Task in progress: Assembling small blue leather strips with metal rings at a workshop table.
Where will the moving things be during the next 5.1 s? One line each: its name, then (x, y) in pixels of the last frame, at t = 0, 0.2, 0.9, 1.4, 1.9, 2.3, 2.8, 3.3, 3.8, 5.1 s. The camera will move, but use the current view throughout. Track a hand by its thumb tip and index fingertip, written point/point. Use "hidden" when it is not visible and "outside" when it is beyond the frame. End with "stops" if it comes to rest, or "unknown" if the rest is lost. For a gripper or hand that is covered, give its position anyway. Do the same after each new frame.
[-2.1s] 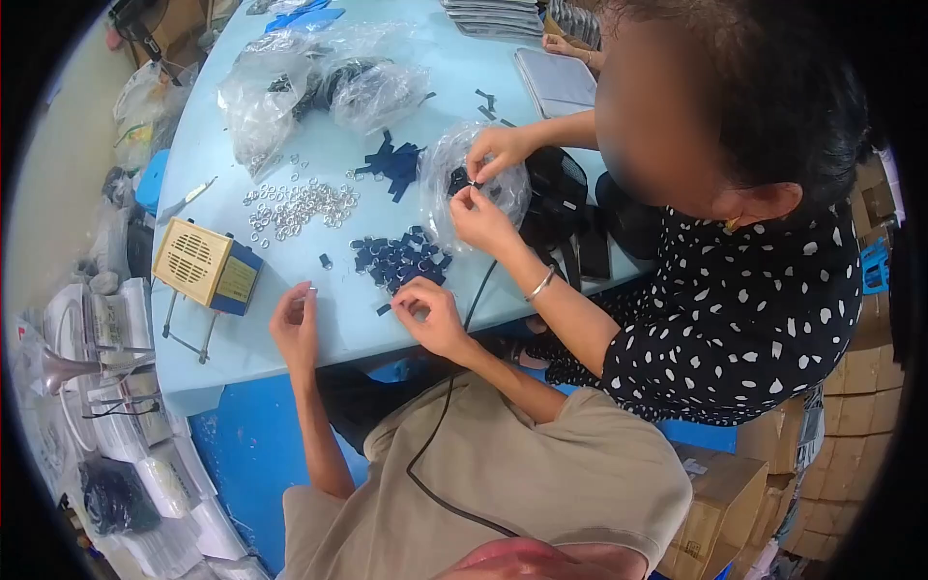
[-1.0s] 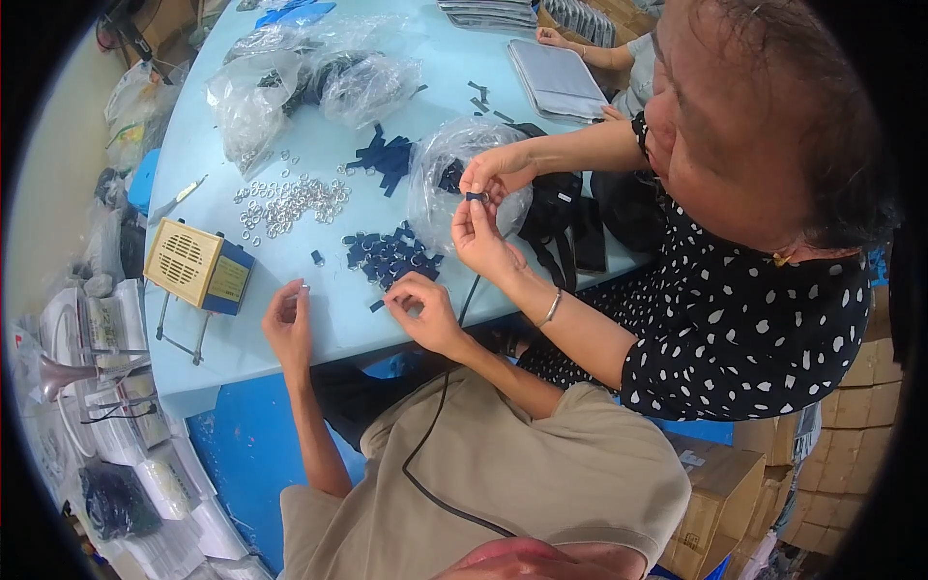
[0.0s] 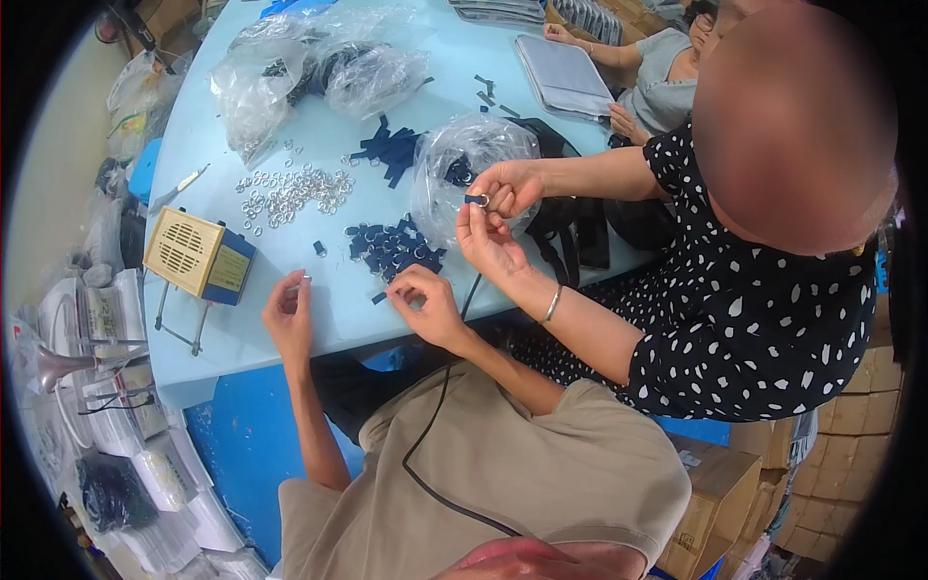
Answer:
small metal ring: (306, 277) (307, 276) (307, 277) (315, 264) (367, 220) (334, 237) stops
left hand: (304, 282)/(302, 273) (305, 281)/(302, 272) (304, 281)/(302, 271) (310, 268)/(309, 258) (368, 225)/(373, 216) (332, 241)/(332, 235) stops
right hand: (391, 295)/(393, 292) (391, 294)/(391, 291) (392, 292)/(392, 289) (392, 290)/(392, 287) (393, 291)/(391, 286) (392, 290)/(391, 287) (391, 291)/(389, 287) (388, 291)/(385, 286) (387, 287)/(386, 284) (389, 279)/(392, 270)

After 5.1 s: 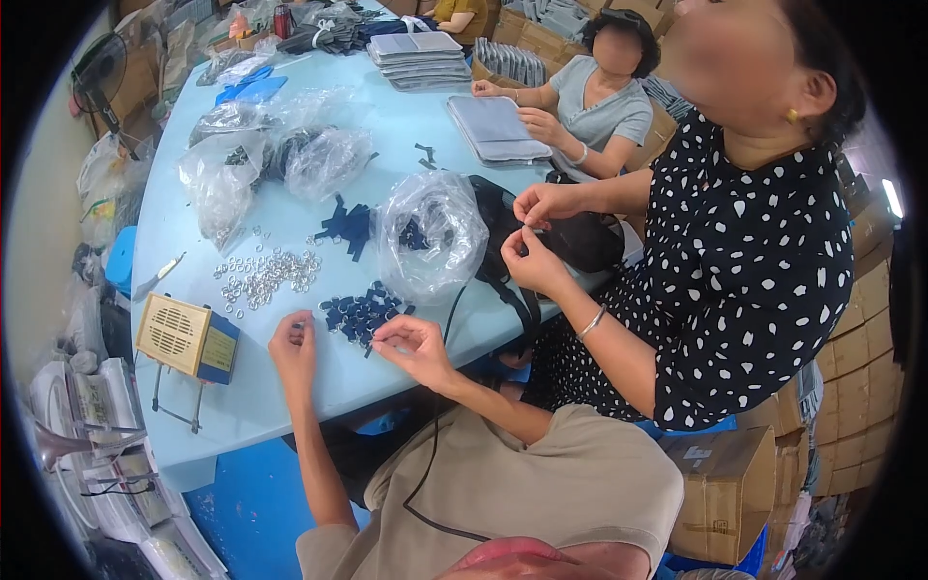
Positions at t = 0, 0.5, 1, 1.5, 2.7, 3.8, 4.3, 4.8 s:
blue leather strip: (368, 349) (369, 346) (365, 358) (364, 359) (398, 310) (388, 322) stops
left hand: (308, 319)/(308, 315) (309, 317)/(309, 311) (309, 318)/(308, 312) (309, 314)/(308, 308) (312, 318)/(311, 311) (377, 331)/(377, 312) (373, 330)/(376, 317) (378, 332)/(376, 321)
right hand: (376, 347)/(377, 338) (377, 350)/(379, 339) (373, 362)/(375, 350) (372, 361)/(376, 350) (406, 318)/(407, 308) (401, 329)/(399, 309) (397, 329)/(393, 316) (395, 329)/(393, 318)

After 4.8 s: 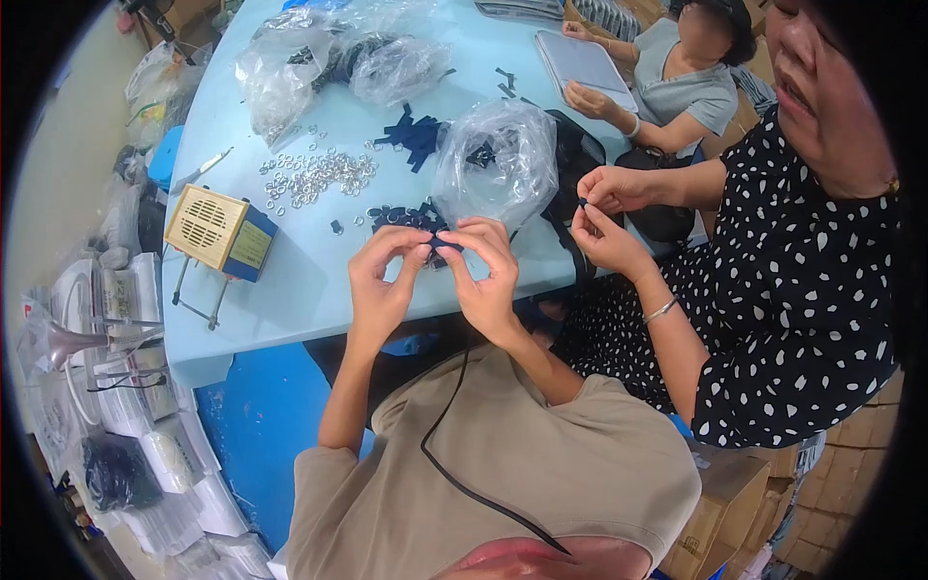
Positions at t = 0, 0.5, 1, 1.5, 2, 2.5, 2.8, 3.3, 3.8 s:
blue leather strip: (438, 242) (440, 247) (455, 242) (460, 244) (450, 239) (406, 246) (417, 254) (424, 261) (420, 268)
folded blue tab with ring: (336, 226) (336, 226) (336, 226) (328, 220) (377, 223) (399, 262) (410, 259) (416, 269) (411, 276)
left hand: (425, 249)/(426, 236) (421, 250)/(423, 238) (347, 226)/(342, 215) (328, 223)/(329, 215) (373, 228)/(370, 217) (402, 260)/(397, 249) (412, 268)/(408, 252) (411, 269)/(409, 254) (405, 276)/(408, 263)
right hand: (443, 249)/(444, 236) (442, 250)/(444, 240) (462, 249)/(460, 237) (466, 253)/(465, 244) (454, 249)/(452, 239) (421, 256)/(414, 239) (424, 261)/(419, 252) (432, 261)/(426, 259) (426, 278)/(417, 256)

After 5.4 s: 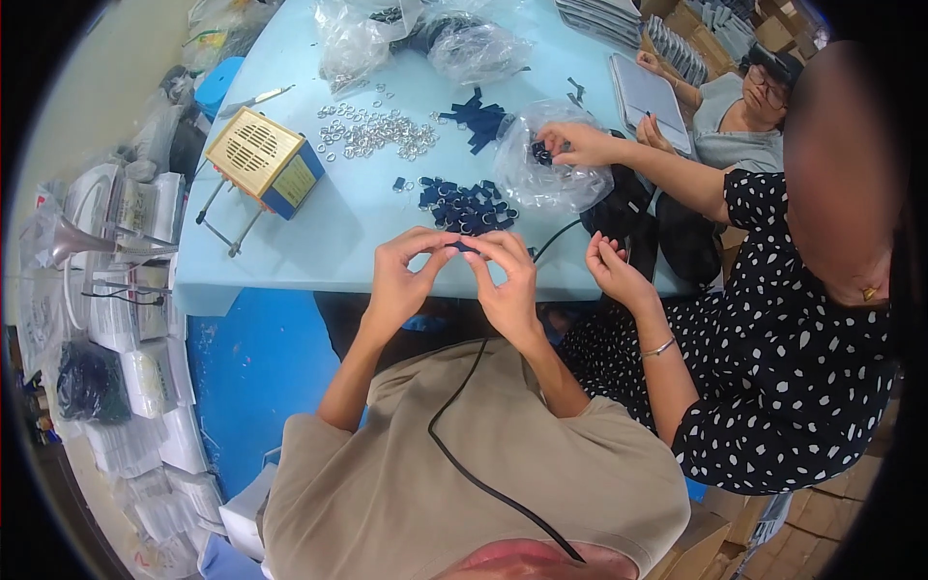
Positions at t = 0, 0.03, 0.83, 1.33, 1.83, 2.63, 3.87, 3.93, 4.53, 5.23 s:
blue leather strip: (461, 246) (462, 246) (462, 254) (483, 243) (461, 240) (424, 287) (416, 280) (432, 281) (264, 202) (223, 239)
small metal ring: hidden hidden hidden hidden (417, 186) (426, 285) (415, 280) (429, 281) hidden hidden
left hand: (452, 251)/(457, 235) (452, 251)/(457, 235) (416, 218)/(419, 211) (405, 153)/(403, 147) (412, 187)/(415, 187) (421, 283)/(426, 271) (417, 283)/(417, 274) (425, 282)/(426, 275) (256, 193)/(250, 194) (217, 239)/(213, 243)
right hand: (471, 253)/(466, 238) (471, 253)/(467, 239) (469, 259)/(467, 251) (487, 250)/(487, 246) (467, 251)/(465, 237) (434, 286)/(429, 280) (432, 281)/(430, 274) (440, 282)/(439, 275) (464, 273)/(465, 266) (439, 285)/(438, 281)

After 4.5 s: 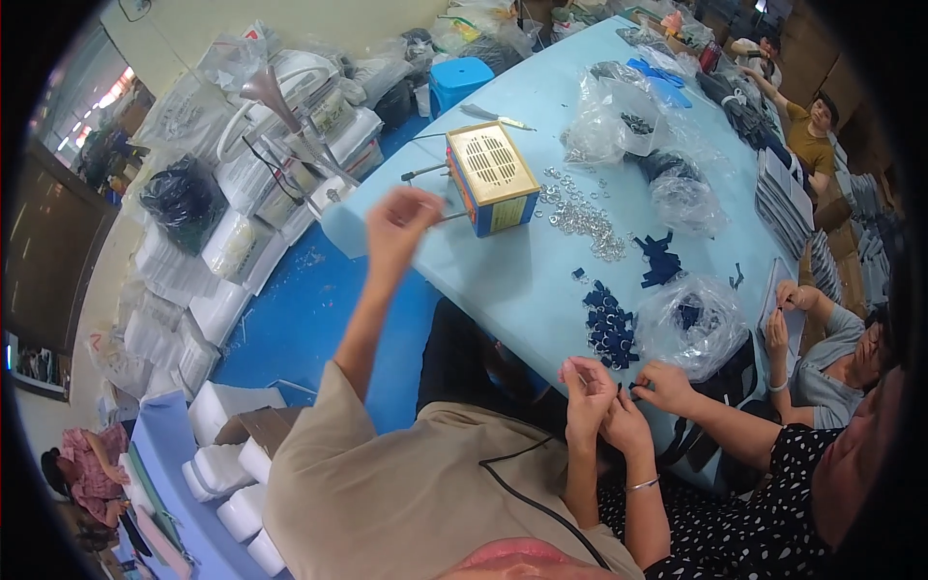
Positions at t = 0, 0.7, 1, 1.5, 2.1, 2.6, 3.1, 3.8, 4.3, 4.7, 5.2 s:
blue leather strip: (439, 216) (375, 221) (374, 222) (383, 226) (425, 282) (521, 346) (538, 351) (543, 330) (538, 308) (529, 299) (535, 290)
left hand: (437, 204)/(431, 202) (370, 218)/(363, 219) (373, 218)/(363, 220) (376, 221)/(366, 224) (418, 281)/(401, 287) (528, 351)/(510, 348) (534, 353)/(519, 347) (540, 326)/(539, 324) (533, 308)/(530, 301) (524, 298)/(521, 295) (532, 297)/(525, 291)
right hand: (568, 364)/(571, 359) (540, 363)/(541, 359) (540, 361)/(540, 358) (542, 367)/(543, 363) (523, 357)/(523, 351) (532, 357)/(533, 347) (547, 354)/(549, 343) (576, 441)/(590, 442) outside/(639, 570) (628, 337)/(637, 338) (633, 333)/(630, 321)

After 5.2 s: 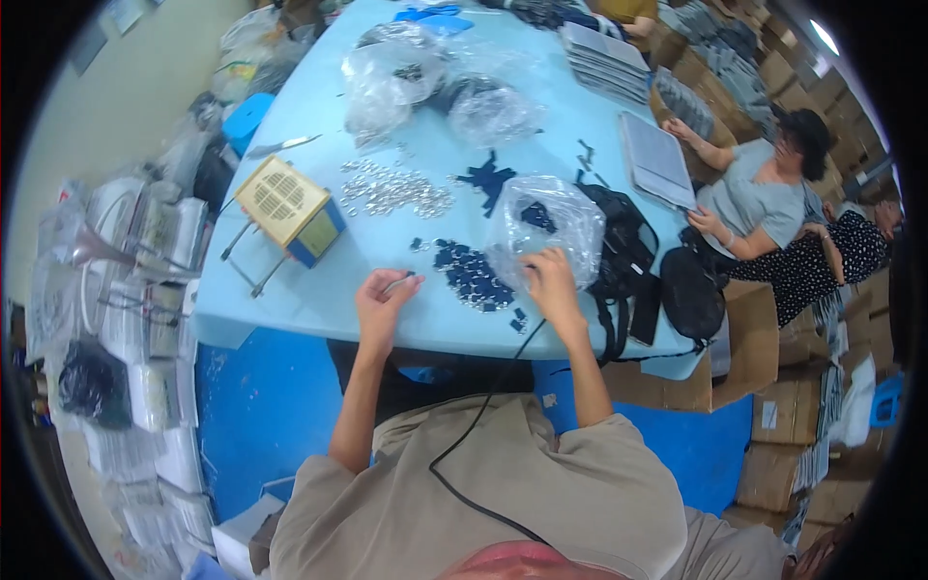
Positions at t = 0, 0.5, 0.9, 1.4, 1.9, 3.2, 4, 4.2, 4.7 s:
blue leather strip: (410, 274) (410, 281) (407, 285) (406, 257) (412, 263) (439, 259) (427, 243) stops
folded blue tab with ring: (516, 325) (516, 325) (516, 325) (516, 325) (516, 325) hidden (500, 310) (501, 312) (495, 319)
left hand: (410, 281)/(402, 279) (411, 286)/(399, 288) (406, 288)/(391, 288) (402, 260)/(388, 257) (409, 271)/(395, 268) (425, 259)/(414, 259) (496, 317)/(495, 301) (495, 323)/(496, 304) (488, 318)/(492, 305)
right hand: (531, 271)/(523, 261) (528, 277)/(528, 272) (497, 295)/(496, 290) (472, 314)/(469, 308) (470, 329)/(468, 324) (457, 326)/(464, 317) (502, 319)/(508, 299) (508, 321)/(511, 302) (504, 322)/(510, 309)

